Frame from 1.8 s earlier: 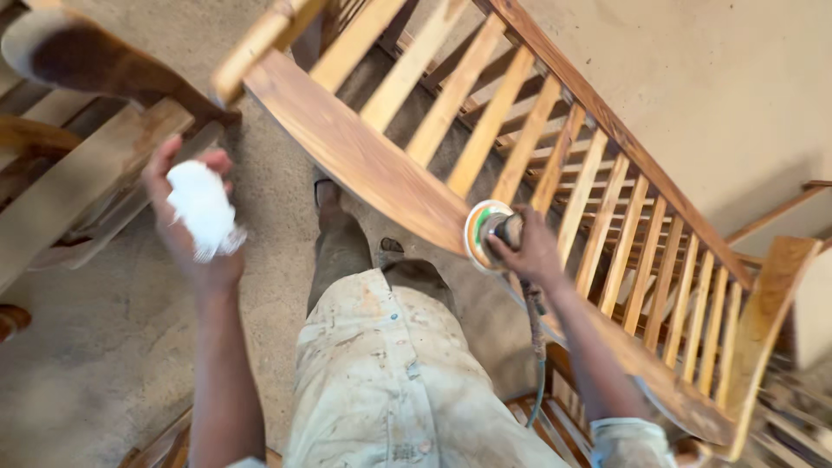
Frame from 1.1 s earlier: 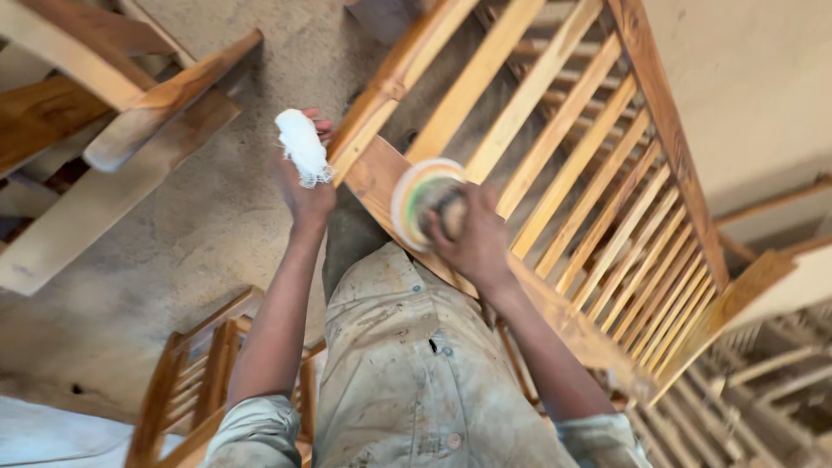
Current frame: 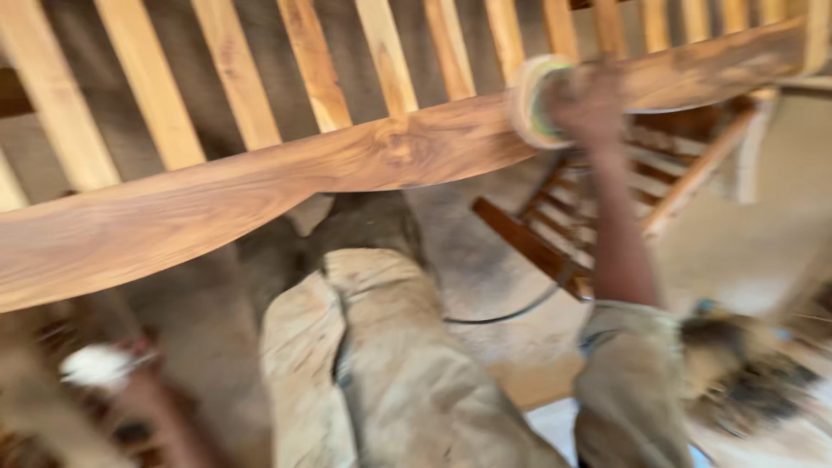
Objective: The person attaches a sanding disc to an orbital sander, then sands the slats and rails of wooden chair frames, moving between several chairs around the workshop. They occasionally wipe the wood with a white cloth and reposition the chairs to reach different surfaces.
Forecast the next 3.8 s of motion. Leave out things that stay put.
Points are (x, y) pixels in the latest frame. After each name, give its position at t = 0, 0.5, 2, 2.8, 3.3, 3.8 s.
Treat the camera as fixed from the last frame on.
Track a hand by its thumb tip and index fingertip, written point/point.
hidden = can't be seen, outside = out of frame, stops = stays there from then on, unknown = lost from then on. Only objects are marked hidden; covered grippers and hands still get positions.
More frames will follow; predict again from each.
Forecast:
orbital sander with air hose: (549, 103) (351, 167) (595, 62) outside outside outside
left hand: (94, 346)/(69, 346) (356, 182)/(348, 146) (643, 67)/(658, 13) outside (71, 262)/(53, 210) outside
right hand: (554, 81)/(585, 45) (304, 212)/(303, 176) (598, 97)/(607, 60) outside outside outside

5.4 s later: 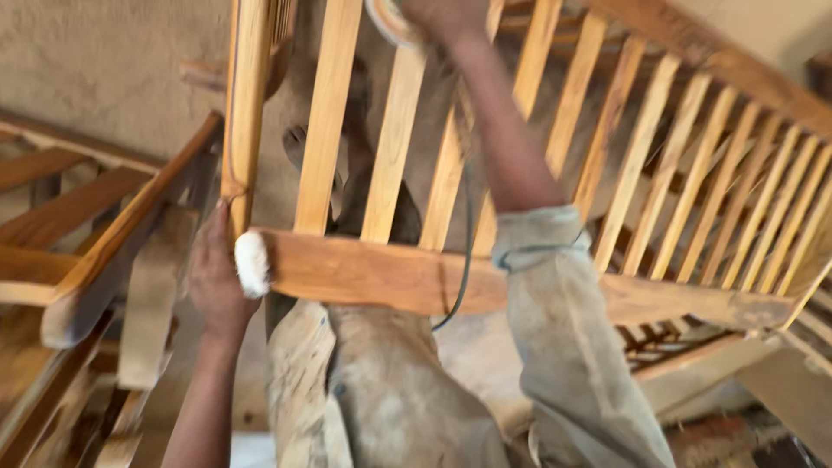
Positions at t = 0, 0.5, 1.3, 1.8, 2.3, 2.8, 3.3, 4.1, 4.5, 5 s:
orbital sander with air hose: hidden (398, 181) (473, 110) (504, 211) (512, 42) (510, 212) (573, 38) (608, 164) (609, 93) (598, 208)
left hand: (257, 238)/(219, 200) (258, 230)/(215, 192) (502, 114)/(489, 73) (520, 195)/(521, 173) unknown

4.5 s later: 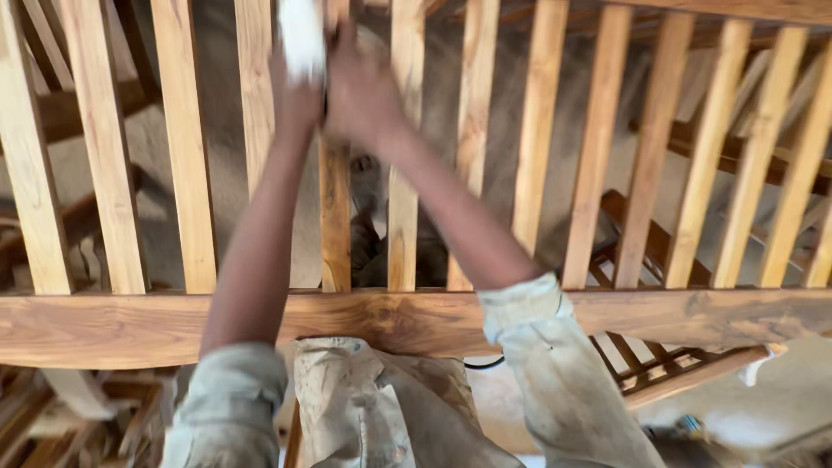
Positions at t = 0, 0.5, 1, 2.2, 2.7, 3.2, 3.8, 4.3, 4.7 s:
orbital sander with air hose: (348, 55) (397, 204) hidden (450, 123) (530, 180) (502, 87) (595, 145) (570, 51) (592, 204)
left hand: (324, 48)/(330, 32) (385, 206)/(374, 191) unknown
right hand: (333, 110)/(336, 50) (388, 245)/(388, 222) unknown

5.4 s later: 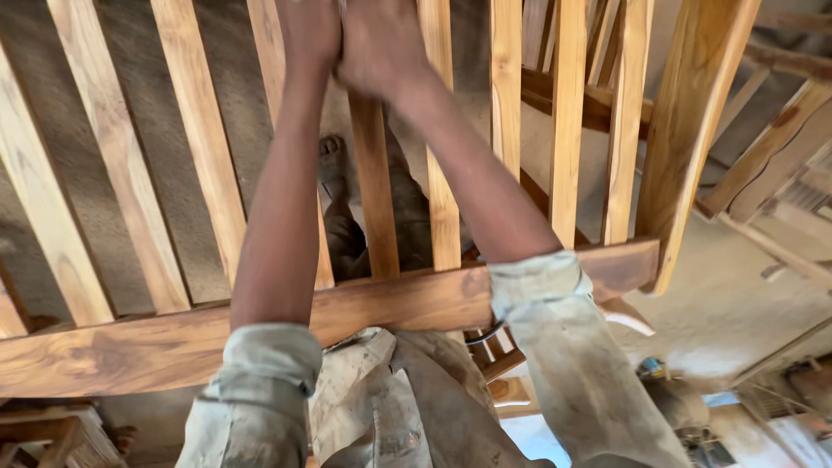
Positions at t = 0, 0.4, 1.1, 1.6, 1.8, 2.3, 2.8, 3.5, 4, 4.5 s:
orbital sander with air hose: (360, 207) (371, 216) (434, 198) (476, 187) (516, 161) outside (527, 192) (557, 7) (574, 201) (610, 45)
left hand: outside (392, 208)/(394, 191) (418, 31)/(413, 14) (474, 172)/(480, 157) (516, 153)/(517, 140) outside (516, 206)/(533, 186) (411, 180)/(384, 126) (419, 163)/(382, 120) (423, 172)/(383, 130)
right hand: (346, 53)/(345, 17) (388, 247)/(400, 186) (418, 69)/(417, 35) (460, 211)/(477, 173) (489, 198)/(515, 162) (485, 10)/outside (508, 231)/(523, 194) outside (565, 219)/(597, 185) (602, 37)/outside

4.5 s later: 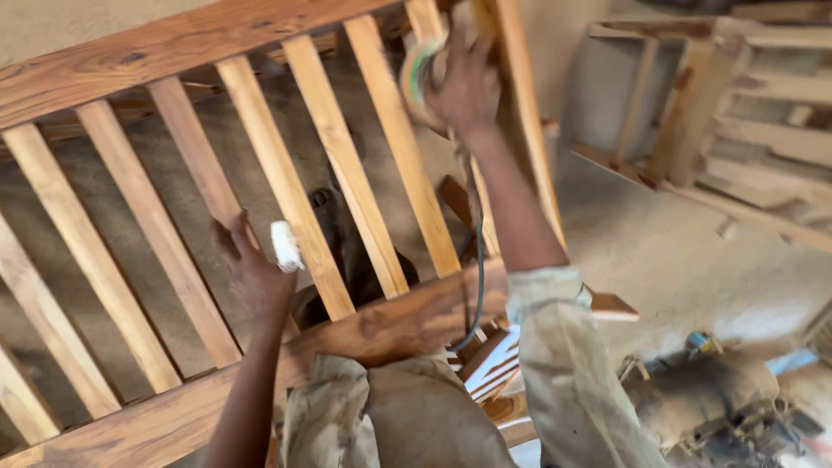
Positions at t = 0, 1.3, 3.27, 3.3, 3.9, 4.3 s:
orbital sander with air hose: (434, 81) outside outside outside outside (405, 14)
left hand: (296, 239)/(242, 215) (314, 228)/(255, 204) outside outside (318, 376)/(319, 343) (280, 407)/(254, 383)
right hand: (425, 75)/(462, 18) outside outside outside outside outside

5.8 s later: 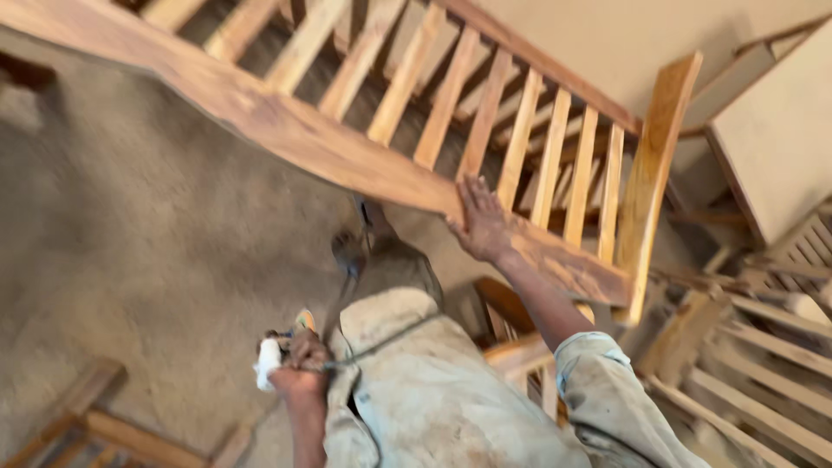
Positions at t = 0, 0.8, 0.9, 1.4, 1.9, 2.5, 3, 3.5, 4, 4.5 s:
orbital sander with air hose: (296, 341) (295, 278) (297, 275) (323, 220) (335, 223) (262, 201) (137, 261) (143, 243) (59, 117) outside
left hand: (264, 327)/(289, 332) (259, 277)/(307, 260) (263, 269)/(311, 258) (298, 210)/(310, 241) (308, 206)/(322, 235) (236, 206)/(263, 226) (96, 283)/(146, 285) (86, 250)/(132, 257) (28, 135)/(65, 141) outside
right hand: (444, 217)/(462, 177) (543, 279)/(569, 264) (552, 275)/(586, 267) (496, 272)/(517, 242) (563, 279)/(593, 282) (513, 229)/(523, 218) (343, 130)/(364, 126) (357, 95)/(378, 120) (382, 73)/(384, 91) (62, 31)/(82, 26)

